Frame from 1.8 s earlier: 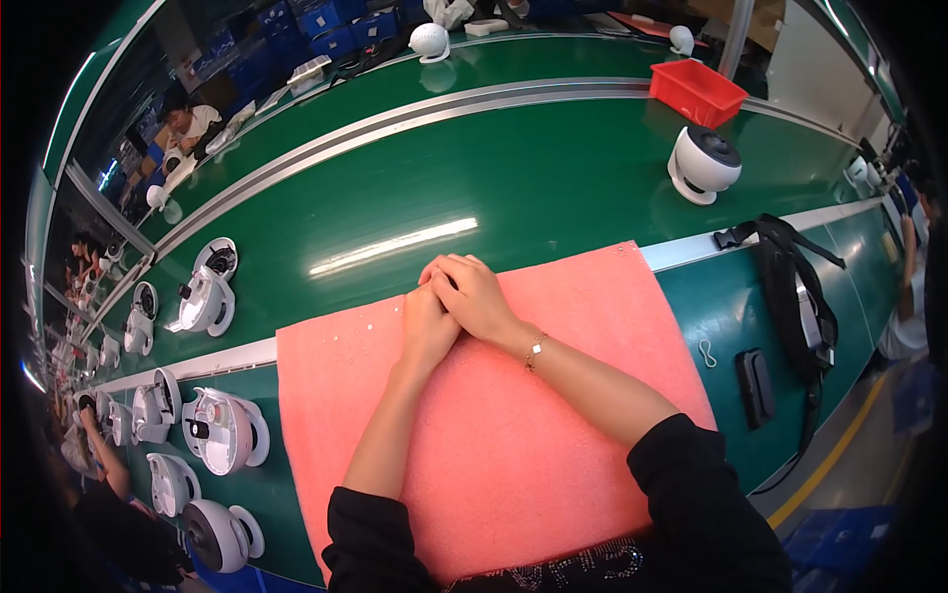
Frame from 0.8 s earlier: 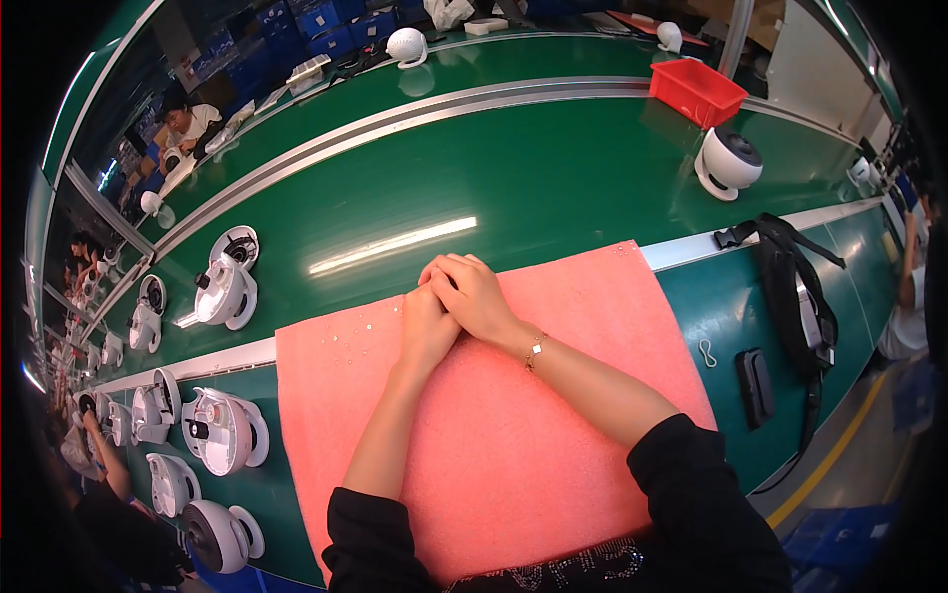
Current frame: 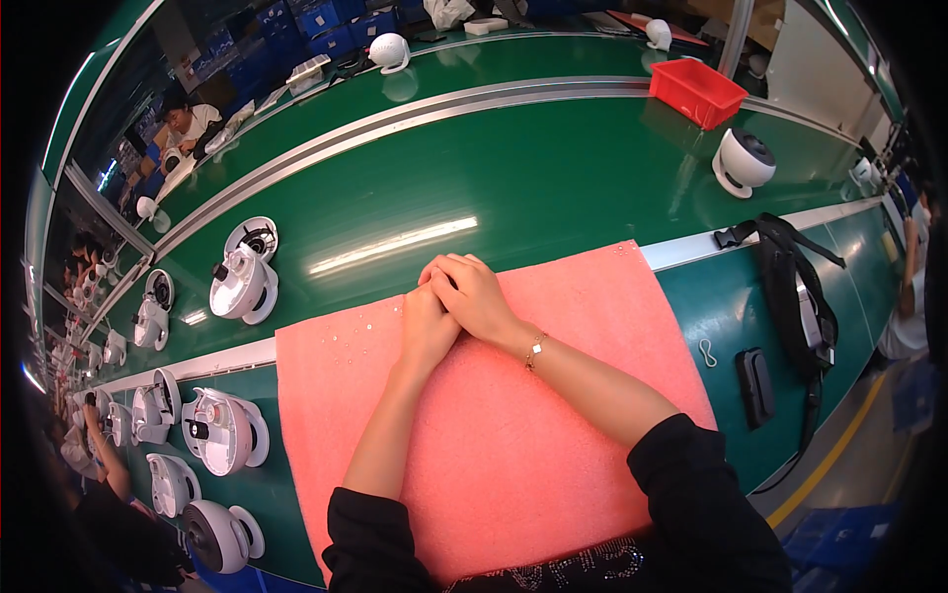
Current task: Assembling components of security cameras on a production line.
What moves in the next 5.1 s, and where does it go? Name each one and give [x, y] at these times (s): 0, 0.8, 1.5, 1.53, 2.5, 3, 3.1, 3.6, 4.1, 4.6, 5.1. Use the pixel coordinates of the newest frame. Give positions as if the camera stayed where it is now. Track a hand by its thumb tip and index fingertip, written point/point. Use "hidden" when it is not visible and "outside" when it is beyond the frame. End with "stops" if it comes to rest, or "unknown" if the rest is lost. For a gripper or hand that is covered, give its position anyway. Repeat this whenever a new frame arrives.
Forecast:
white round security camera with black face: [244, 277] [244, 277] [235, 280] [234, 280] [167, 425] [374, 531] [371, 524] [329, 515] [312, 531] [308, 537] [315, 530]
left hand: [463, 296]/[459, 295] [443, 301]/[438, 299] [257, 284]/[256, 292] [257, 284]/[257, 290] [296, 279]/[335, 276] [411, 425]/[414, 395] [396, 496]/[387, 458] [423, 556]/[408, 527] [387, 546]/[373, 518] [412, 529]/[359, 526] [405, 526]/[357, 527]

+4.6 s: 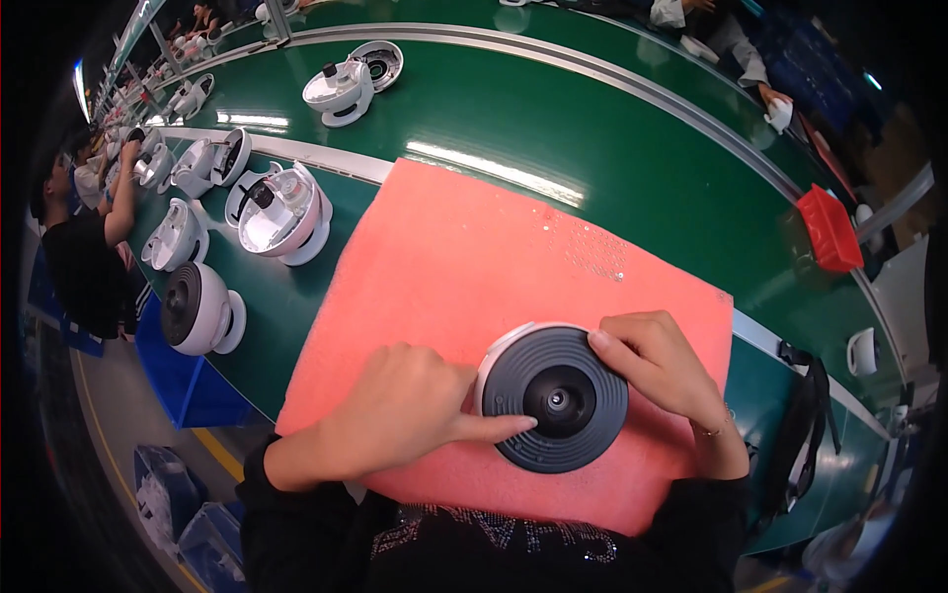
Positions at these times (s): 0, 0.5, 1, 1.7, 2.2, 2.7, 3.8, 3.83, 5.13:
white round security camera with black face: [552, 397] [546, 396] [553, 395] [548, 217] [555, 104] [602, 150] [552, 136] [544, 136] [798, 271]
white round security camera with black face: [345, 87] [345, 87] [345, 87] [345, 87] [345, 87] [345, 87] [345, 87] [345, 87] [556, 117]
left hand: [507, 430]/[442, 403] [504, 425]/[442, 402] [520, 416]/[479, 391] [497, 282]/[488, 152] [433, 145]/[490, 77] [596, 137]/[591, 143] [486, 109]/[535, 91] [476, 111]/[531, 87] [489, 76]/[495, 105]
right hand: [590, 339]/[620, 363] [567, 439]/[558, 379] [581, 368]/[576, 335] [577, 296]/[633, 142] [526, 209]/[642, 87] [636, 157]/[627, 166] [566, 208]/[629, 133] [560, 209]/[621, 133] [644, 247]/[641, 217]

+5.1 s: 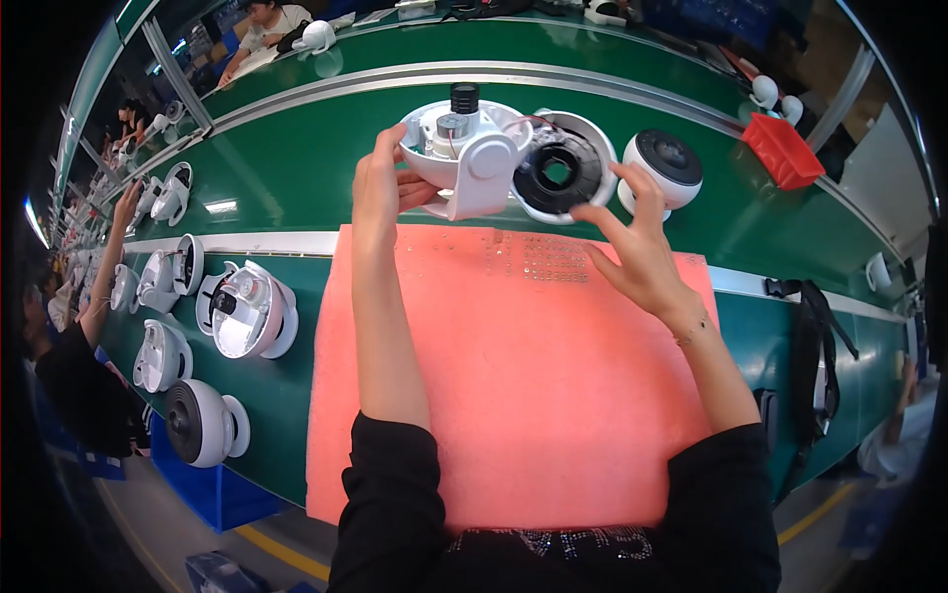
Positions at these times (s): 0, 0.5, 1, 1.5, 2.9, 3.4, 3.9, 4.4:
white round security camera with black face: [471, 151] [509, 315] [576, 409] [561, 399] [556, 397] [557, 347] [524, 141] [529, 125]
left hand: [400, 123]/[417, 147] [530, 241]/[537, 255] [535, 374]/[542, 352] [481, 454]/[483, 422] [517, 421]/[486, 400] [532, 418]/[490, 283] [396, 212]/[422, 130] [409, 162]/[458, 114]
right hand: [602, 242]/[590, 215] [666, 405]/[678, 357] [651, 436]/[628, 379] [596, 371]/[589, 345] [577, 380]/[563, 340] [553, 391]/[584, 282] [523, 257]/[597, 93] [491, 223]/[604, 106]

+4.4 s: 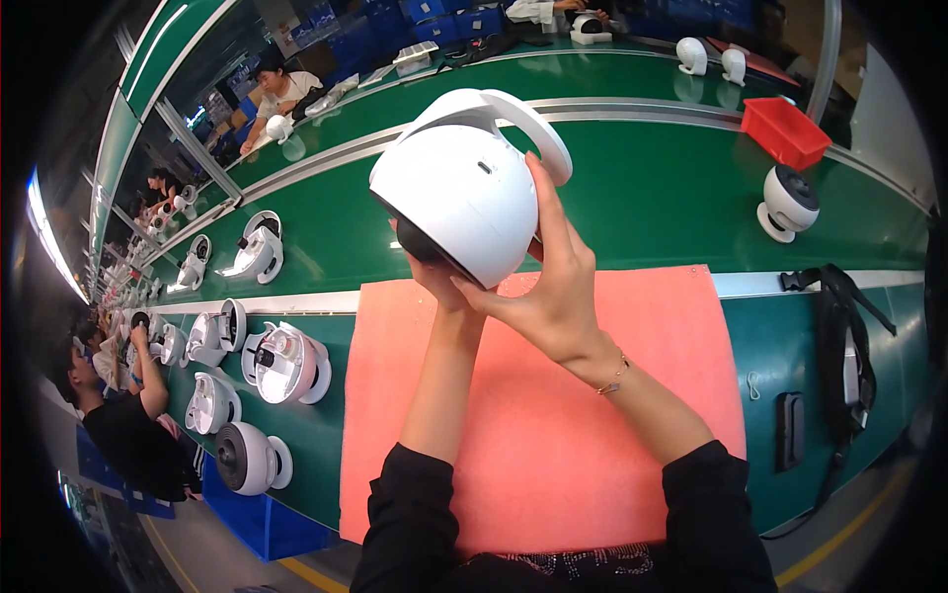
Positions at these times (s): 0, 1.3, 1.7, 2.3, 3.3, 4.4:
white round security camera with black face: [462, 193] [668, 215] stops
white round security camera with black face: [258, 249] [258, 249] [258, 249] [258, 249] [258, 249] [379, 228]
left hand: [398, 231]/[438, 179] [540, 272]/[548, 269] [543, 272]/[547, 270] [544, 273]/[548, 270] [543, 272]/[547, 271] [341, 214]/[364, 221]
right hand: [460, 278]/[533, 154] [542, 263]/[536, 259] [542, 264]/[537, 261] [542, 264]/[537, 261] [542, 264]/[536, 262] [536, 277]/[528, 221]

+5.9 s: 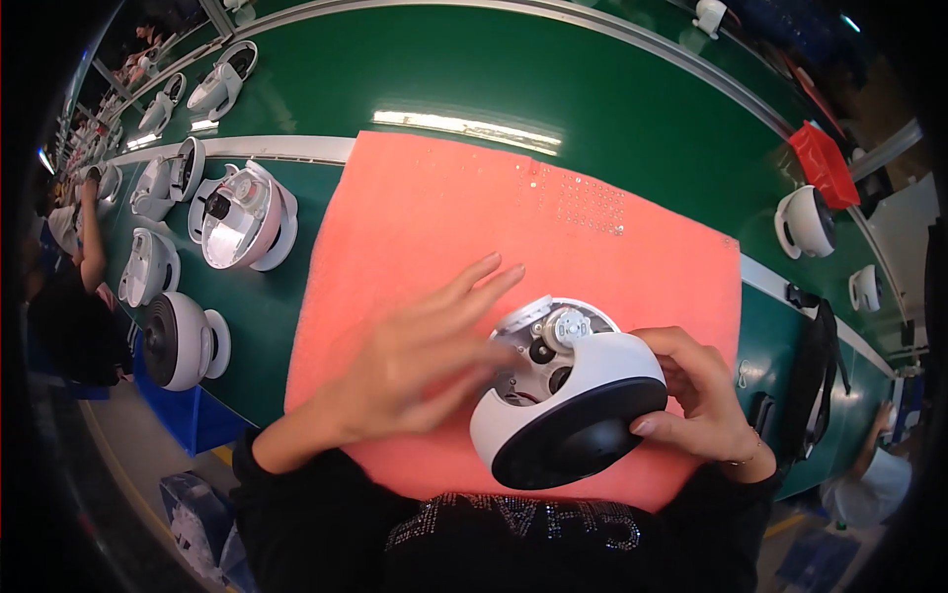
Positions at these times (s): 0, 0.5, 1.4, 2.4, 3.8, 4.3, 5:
white round security camera with black face: [567, 394] [553, 389] [565, 376] [559, 375] hidden [856, 152] [708, 108]
left hand: [487, 374]/[505, 346] [489, 427]/[509, 386] [519, 415]/[462, 382] [504, 402]/[432, 375] [491, 79]/[511, 62] [597, 101]/[586, 73] [558, 102]/[554, 97]
right hand: [625, 430]/[619, 344] [608, 393]/[599, 337] [612, 371]/[622, 350] [588, 427]/[572, 331] [595, 170]/[673, 59] [670, 115]/[660, 97] [639, 120]/[614, 111]

